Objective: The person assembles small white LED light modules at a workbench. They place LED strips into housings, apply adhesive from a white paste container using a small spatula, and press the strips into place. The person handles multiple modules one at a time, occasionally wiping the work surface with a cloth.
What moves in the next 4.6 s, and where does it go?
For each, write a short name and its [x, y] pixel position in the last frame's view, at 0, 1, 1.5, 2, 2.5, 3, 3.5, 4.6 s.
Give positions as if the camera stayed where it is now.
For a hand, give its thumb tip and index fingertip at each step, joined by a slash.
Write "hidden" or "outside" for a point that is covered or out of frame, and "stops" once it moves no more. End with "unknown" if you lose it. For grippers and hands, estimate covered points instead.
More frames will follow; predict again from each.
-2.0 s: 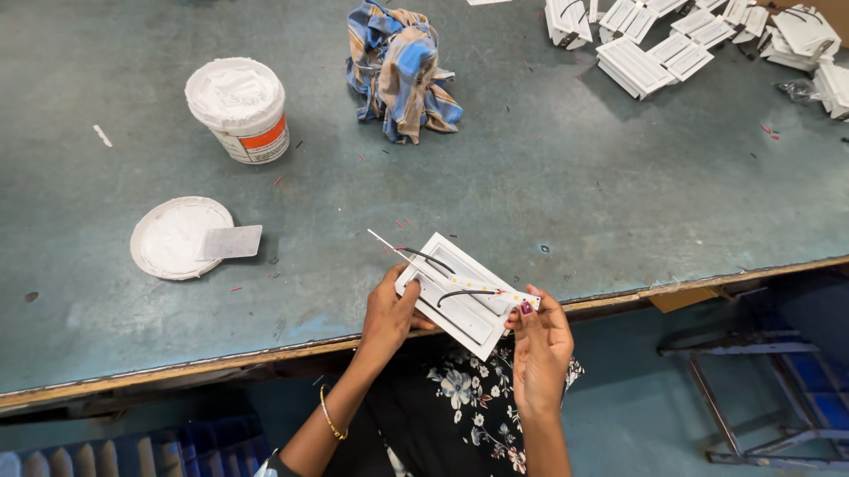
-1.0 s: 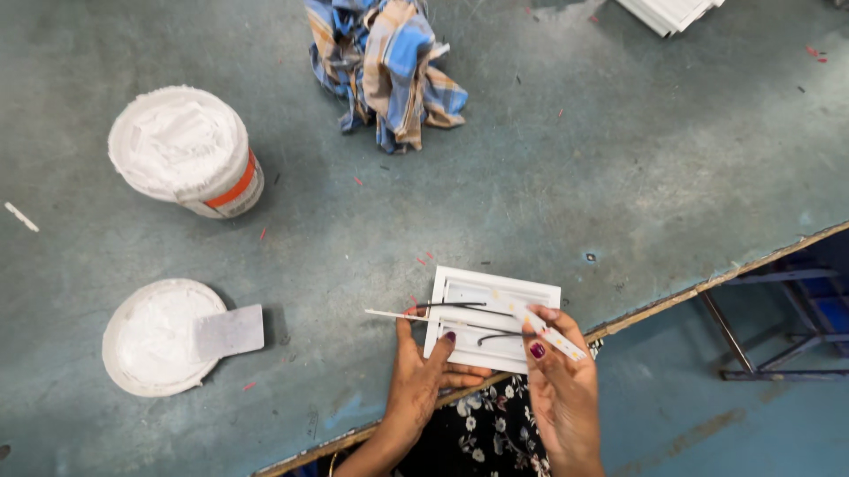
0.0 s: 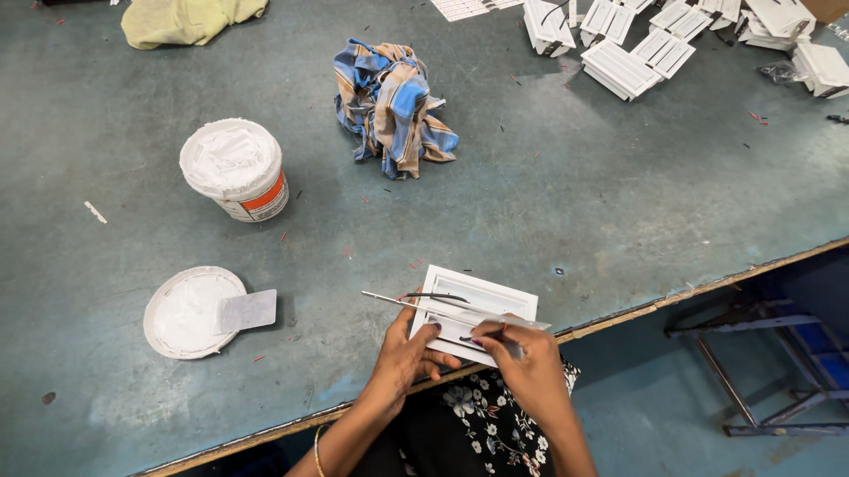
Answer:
white LED module housing: [474, 315] [483, 338] [486, 329] [493, 332] [485, 340] [487, 343] [459, 328] [454, 327]
white LED strip with wire: [501, 318] [502, 329] [522, 362] [537, 353] [516, 353] [485, 364] [478, 324] [466, 354]
left hand: [436, 324]/[431, 296] [450, 350]/[437, 307] [452, 345]/[434, 302] [460, 346]/[442, 301] [447, 351]/[431, 308] [446, 355]/[433, 312] [429, 347]/[410, 319] [437, 344]/[447, 356]
right hand: [484, 341]/[480, 331] [503, 335]/[502, 317] [508, 363]/[509, 351] [519, 369]/[508, 355] [504, 376]/[495, 347] [485, 378]/[475, 355] [493, 328]/[487, 324] [483, 349]/[477, 346]

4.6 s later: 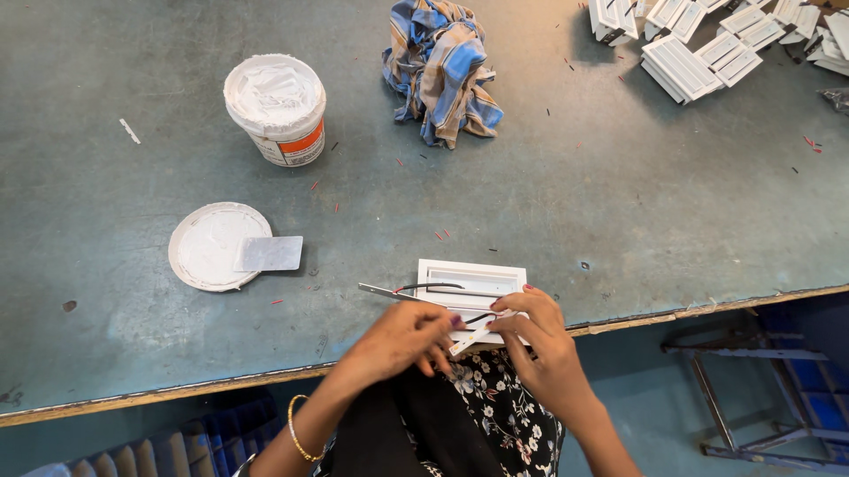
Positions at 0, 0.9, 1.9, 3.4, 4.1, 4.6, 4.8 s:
white LED strip with wire: [480, 333] [483, 323] [505, 355] [486, 328] [516, 344] [489, 334] [491, 304]
left hand: [452, 319]/[459, 332] [481, 334]/[476, 322] [438, 342]/[420, 266] [479, 337]/[481, 323] [477, 320]/[472, 288] [473, 348]/[475, 297] [471, 340]/[464, 291]
right hand: [499, 330]/[493, 326] [516, 329]/[501, 322] [515, 359]/[508, 345] [513, 346]/[501, 330] [510, 361]/[516, 353] [492, 363]/[485, 352] [487, 353]/[479, 338]

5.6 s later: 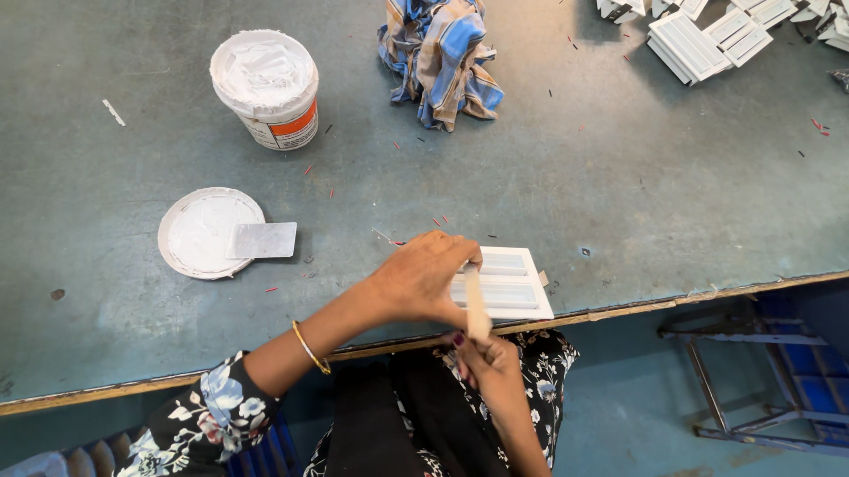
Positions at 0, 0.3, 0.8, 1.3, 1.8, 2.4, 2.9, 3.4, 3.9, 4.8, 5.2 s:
white LED module housing: [491, 282] [478, 298] [478, 299] [477, 290] [476, 274] stops
white LED strip with wire: [475, 305] [461, 338] [466, 342] [485, 311] [486, 300] [485, 286] [485, 291] [473, 295] hidden hidden hidden
flat metal spatula: [264, 240] [264, 240] [264, 240] [264, 240] [264, 240] [264, 240] [264, 240] [264, 240] [280, 229] [257, 47] [274, 41]
left hand: [480, 322]/[471, 266] [476, 348]/[469, 280] [471, 339]/[473, 272] [463, 340]/[488, 246] [465, 318]/[464, 290] [465, 280]/[453, 284] [471, 290]/[456, 291] [476, 306]/[476, 298] [482, 307]/[486, 294] [491, 304]/[494, 294] [492, 303]/[498, 297]
right hand: [463, 345]/[448, 345] [472, 363]/[462, 372] [462, 347]/[477, 311] [500, 330]/[487, 306] [498, 310]/[503, 289] [513, 295]/[510, 288] [517, 306]/[519, 296] [449, 241]/[446, 220] [305, 229]/[314, 230] [287, 32]/[291, 22] [308, 21]/[307, 13]

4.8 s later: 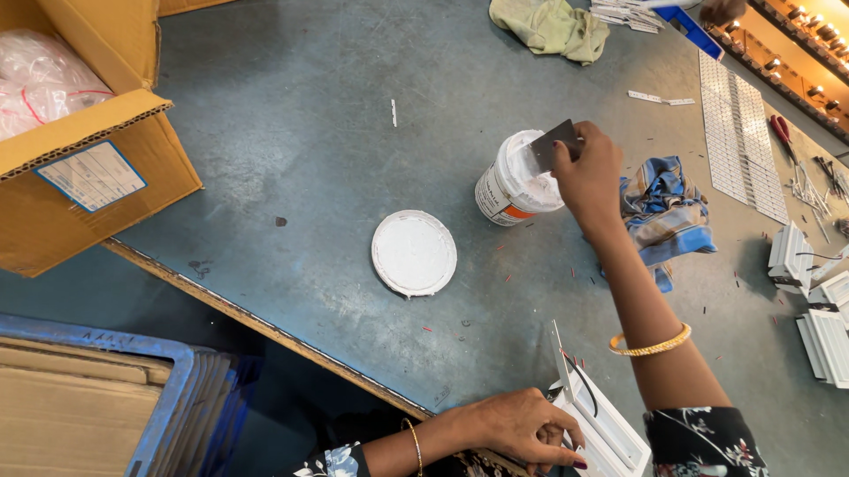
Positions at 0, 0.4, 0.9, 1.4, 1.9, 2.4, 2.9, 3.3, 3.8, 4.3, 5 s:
white LED strip with wire: hidden hidden hidden hidden [565, 449] outside stops
flat metal spatula: [552, 148] [564, 151] [587, 161] [597, 201] [694, 302] outside outside outside outside outside outside
left hand: [576, 466]/[569, 451] [579, 466]/[573, 458] [580, 465]/[577, 456] [578, 461]/[575, 453] [571, 449]/[563, 460] [541, 460]/[541, 476] [543, 469]/outside [545, 476]/outside outside outside outside
right hand: [557, 141]/[563, 135] [576, 143]/[577, 135] [600, 154]/[605, 143] [607, 188]/[617, 173] [710, 314]/[718, 296] outside outside outside outside outside outside

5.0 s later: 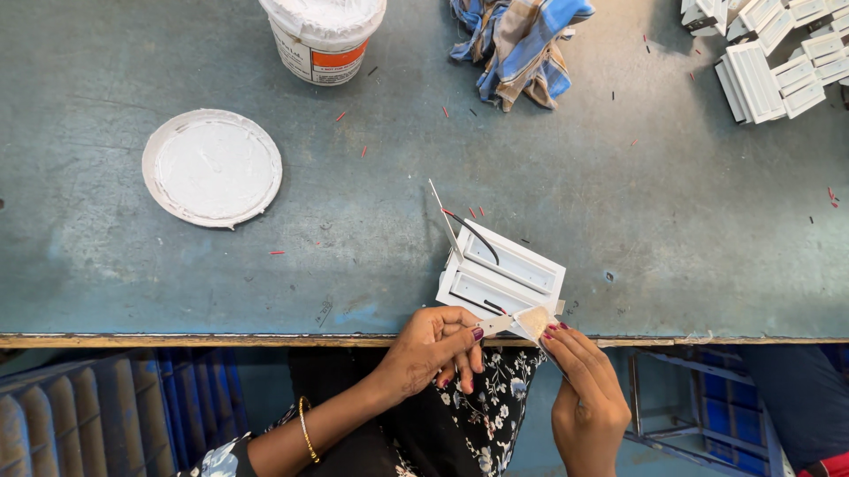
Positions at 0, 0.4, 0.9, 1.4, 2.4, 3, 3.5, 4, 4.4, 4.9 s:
flat metal spatula: [536, 327] [538, 334] [517, 334] [512, 348] [525, 336] [528, 342] [532, 342] [554, 310] [556, 321] [576, 321]
right hand: [570, 360]/[553, 337] [571, 367]/[556, 342] [542, 368]/[532, 344] [527, 386]/[519, 363] [558, 363]/[546, 344] [563, 369]/[549, 352] [570, 367]/[553, 351] [587, 341]/[572, 319] [581, 354]/[568, 335] [606, 349]/[609, 331]

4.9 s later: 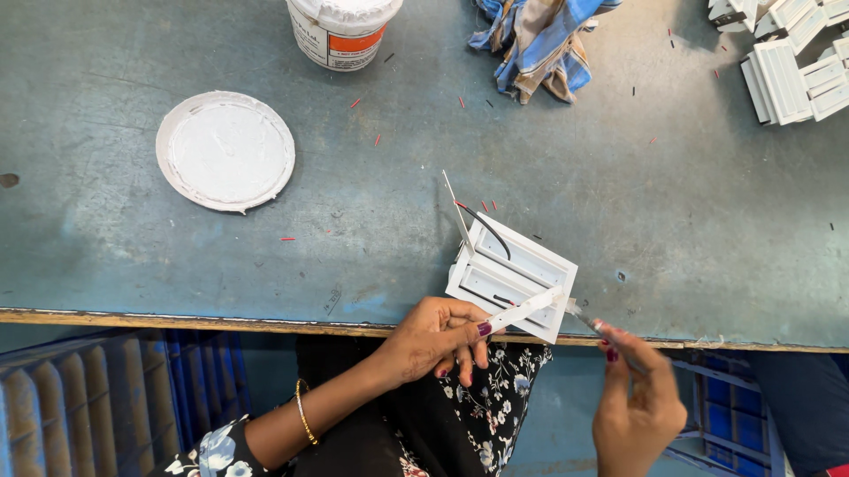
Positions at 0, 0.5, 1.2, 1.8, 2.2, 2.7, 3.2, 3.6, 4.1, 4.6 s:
white LED strip with wire: [520, 310] [523, 311] [522, 306] [517, 301] [500, 308] [523, 282] [500, 278] [501, 291] [513, 300] [498, 298]
flat metal spatula: [585, 319] [571, 322] [582, 318] [594, 337] [529, 330] [554, 250] [314, 175] [295, 189] stops
left hand: [482, 327]/[497, 332] [491, 332]/[503, 338] [482, 322]/[499, 331] [478, 312]/[494, 323] [477, 311]/[489, 321] [485, 292]/[494, 296] [485, 283]/[492, 280] [476, 296]/[481, 301] [464, 298]/[473, 312] [455, 283]/[450, 302]
right hand: [614, 349]/[618, 331] [578, 335]/[586, 319] [605, 328]/[594, 316] [607, 345]/[606, 337] [553, 337]/[546, 318] [592, 225]/[596, 206] [344, 161]/[347, 139] [361, 198]/[362, 158] [568, 310]/[561, 280] [544, 318]/[536, 303]

